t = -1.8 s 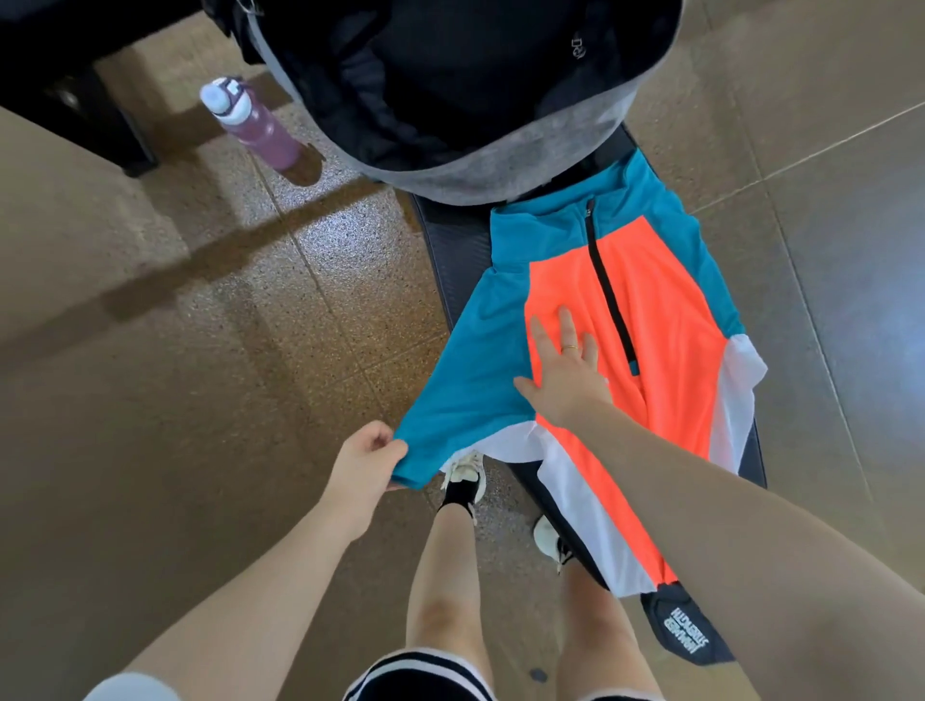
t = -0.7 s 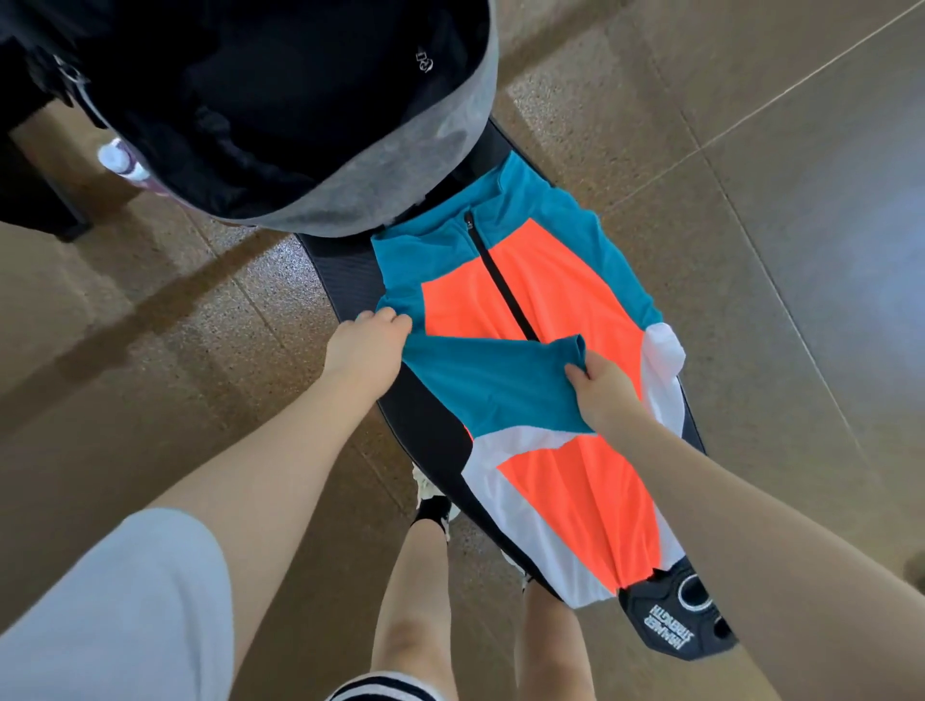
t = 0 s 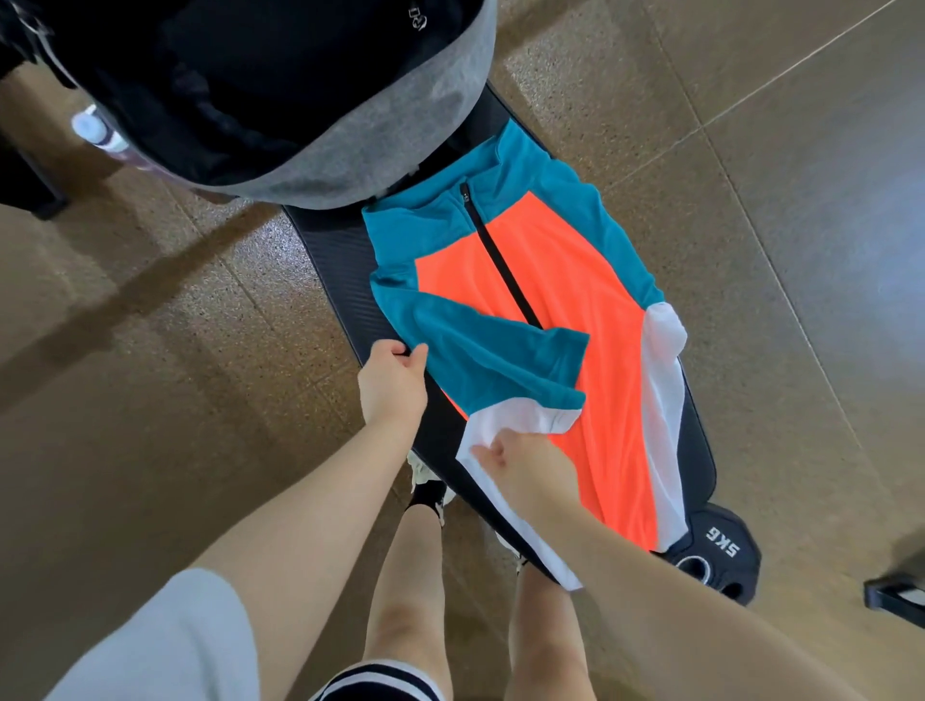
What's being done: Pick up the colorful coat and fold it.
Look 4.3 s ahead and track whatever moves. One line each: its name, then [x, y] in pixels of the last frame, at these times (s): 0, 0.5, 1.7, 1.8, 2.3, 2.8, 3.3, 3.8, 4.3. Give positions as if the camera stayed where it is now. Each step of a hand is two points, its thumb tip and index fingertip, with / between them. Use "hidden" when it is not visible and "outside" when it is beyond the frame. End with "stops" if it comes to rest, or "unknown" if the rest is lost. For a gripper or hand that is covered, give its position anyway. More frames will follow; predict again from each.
left hand: [419, 340]/[406, 346] [378, 343]/[372, 345] [566, 352]/[573, 273] [567, 356]/[575, 274] [488, 229]/[509, 223] [555, 253]/[535, 251] [554, 228]/[520, 215] [596, 223]/[595, 211] [551, 317]/[541, 296]
right hand: [479, 440]/[502, 468] [447, 481]/[456, 480] [669, 302]/[656, 310] [655, 287]/[647, 289] [605, 368]/[566, 357] [617, 358]/[611, 363] [600, 350]/[608, 356] [664, 340]/[661, 334] [612, 354]/[642, 354]

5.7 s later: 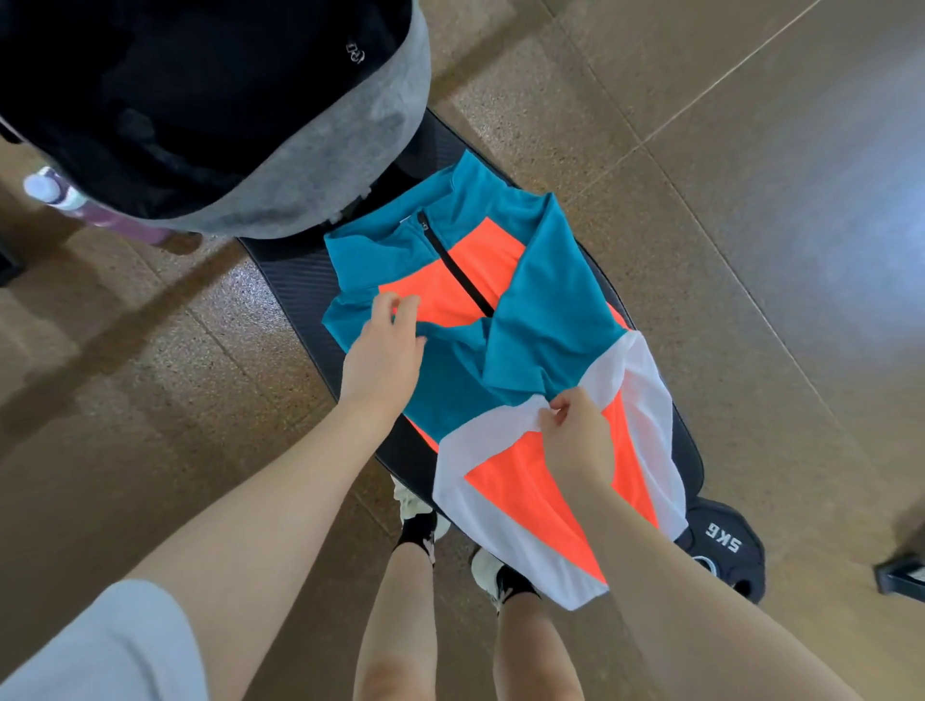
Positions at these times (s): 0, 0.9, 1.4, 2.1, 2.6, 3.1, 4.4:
orange, teal and white zip-up coat: [509, 369] [531, 389] [526, 393] [571, 465] [563, 460] [568, 466] [569, 456]
left hand: [419, 340]/[410, 305] [516, 502]/[470, 474] [544, 572]/[550, 586] [495, 638]/[502, 639] [556, 668]/[543, 650] [581, 678]/[576, 616] [591, 662]/[585, 649]
right hand: [548, 408]/[550, 409] [691, 511]/[683, 511] [672, 519]/[672, 529] [765, 532]/[777, 547] [654, 597]/[632, 579] [583, 603]/[565, 593] [584, 615]/[610, 625]

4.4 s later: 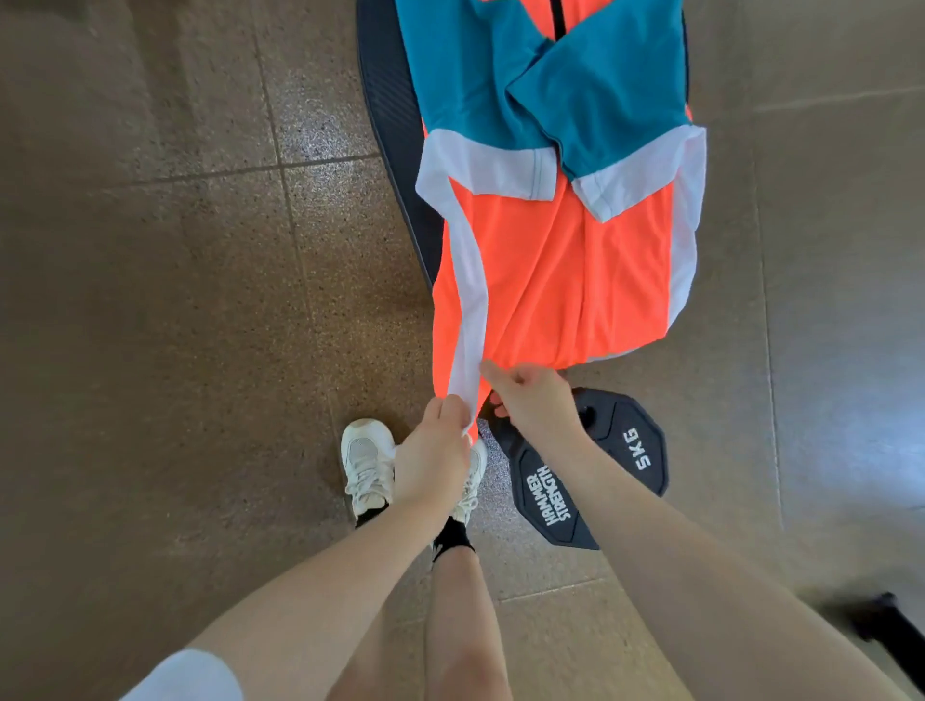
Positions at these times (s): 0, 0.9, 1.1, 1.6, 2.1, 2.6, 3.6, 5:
orange, teal and white zip-up coat: [561, 173] [558, 166] [556, 154] [553, 137] [545, 139] [538, 134] [570, 122] [553, 180]
left hand: [458, 426]/[459, 417] [497, 296]/[492, 231] [511, 298]/[507, 228] [690, 214]/[670, 216] [686, 172]/[686, 171] [610, 194]/[621, 182] [633, 318]/[674, 303] [479, 373]/[421, 345]
right hand: [481, 364]/[498, 400] [567, 365]/[554, 369] [612, 363]/[600, 365] [706, 320]/[692, 305] [682, 272]/[677, 275] [626, 366]/[627, 356] [641, 374]/[643, 362] [652, 379]/[651, 363]

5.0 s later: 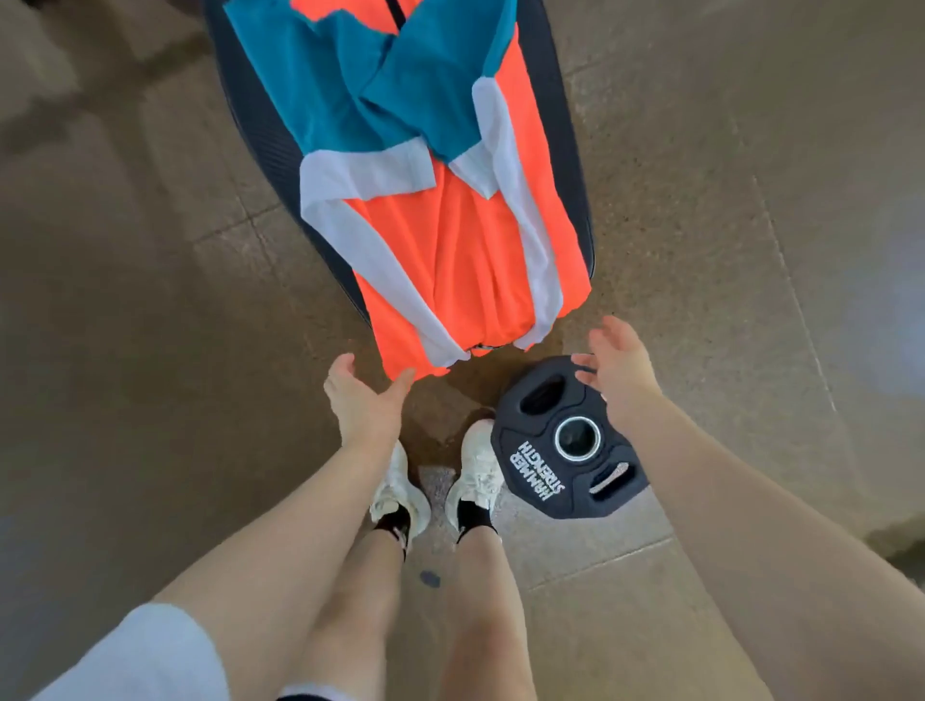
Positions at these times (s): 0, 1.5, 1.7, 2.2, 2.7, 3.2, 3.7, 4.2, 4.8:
orange, teal and white zip-up coat: [434, 166] [433, 207] [423, 188] [380, 58] [391, 65] [390, 58] [386, 57] [376, 37] [383, 35]
left hand: [411, 368]/[358, 354] [401, 434]/[402, 437] [419, 451]/[387, 432] [325, 246]/[337, 252] outside outside outside [353, 197]/[322, 101] [340, 203]/[316, 213]
right hand: [595, 335]/[598, 318] [587, 385]/[592, 402] [576, 457]/[579, 418] [513, 158]/[531, 160] outside outside outside [446, 58]/outside [538, 147]/[553, 144]

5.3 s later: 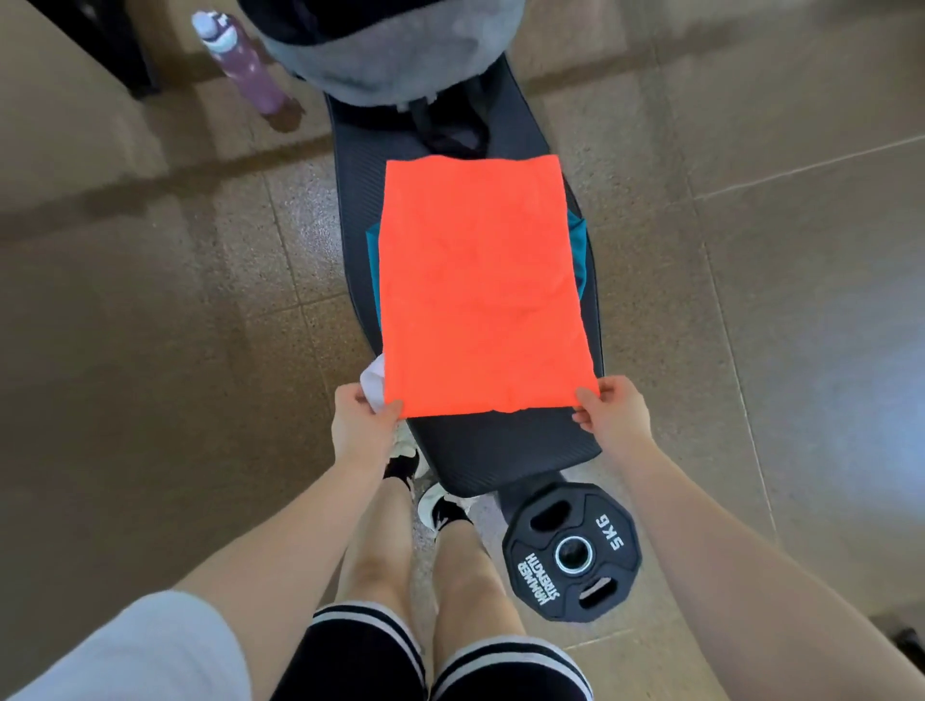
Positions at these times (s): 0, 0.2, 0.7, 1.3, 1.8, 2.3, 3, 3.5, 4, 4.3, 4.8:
orange, teal and white zip-up coat: [480, 289] [482, 320] [483, 276] [481, 261] [489, 262] [486, 266] [487, 269] [481, 266] [476, 269] [475, 275] [477, 324]
left hand: [402, 397]/[377, 393] [380, 399]/[381, 390] [383, 254]/[384, 254] [390, 234]/[389, 237] [406, 300]/[398, 303] [379, 312]/[382, 313] [388, 253]/[395, 257] [453, 252]/[464, 218] [448, 268]/[436, 208] [396, 341]/[410, 274] [381, 310]/[393, 298]
right hand: [581, 389]/[588, 387] [599, 395]/[602, 390] [600, 286]/[594, 283] [557, 236]/[581, 208] [462, 301]/[465, 258] [464, 307]/[470, 262] [569, 316]/[567, 320] [483, 272]/[498, 237] [538, 274]/[553, 234] [543, 370]/[532, 312] [563, 347]/[555, 332]

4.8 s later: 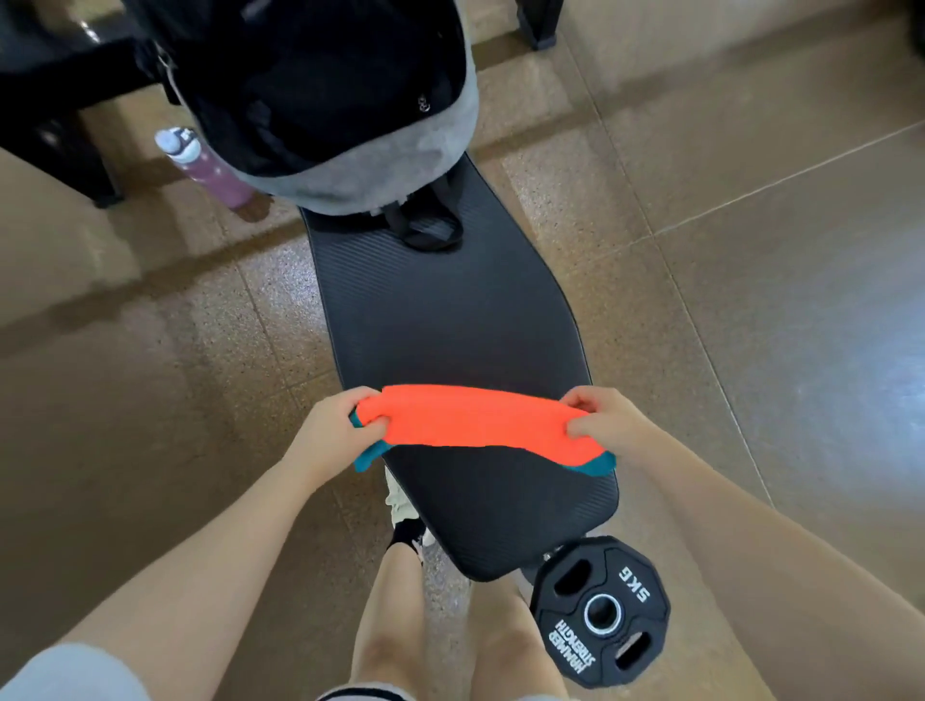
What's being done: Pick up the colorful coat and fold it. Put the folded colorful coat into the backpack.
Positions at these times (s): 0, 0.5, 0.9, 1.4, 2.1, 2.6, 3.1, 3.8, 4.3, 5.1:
orange, teal and white zip-up coat: [480, 419] [471, 399] [471, 396] [463, 397] [457, 386] [451, 386] [455, 395] [441, 474] [259, 247] [319, 30]
left hand: [382, 418]/[392, 404] [387, 347]/[369, 315] [453, 378]/[446, 329] [474, 457]/[484, 376] [407, 335]/[423, 351] [410, 346]/[394, 309] [430, 365]/[425, 340] [402, 469]/[396, 436] [187, 227]/[204, 183] outside
right hand: [568, 432]/[557, 416] [563, 340]/[558, 323] [532, 381]/[544, 344] [536, 391]/[566, 395] [414, 387]/[433, 344] [418, 414]/[433, 342] [483, 358]/[510, 348] [443, 464]/[453, 418] [230, 188]/[268, 137] outside/[376, 9]

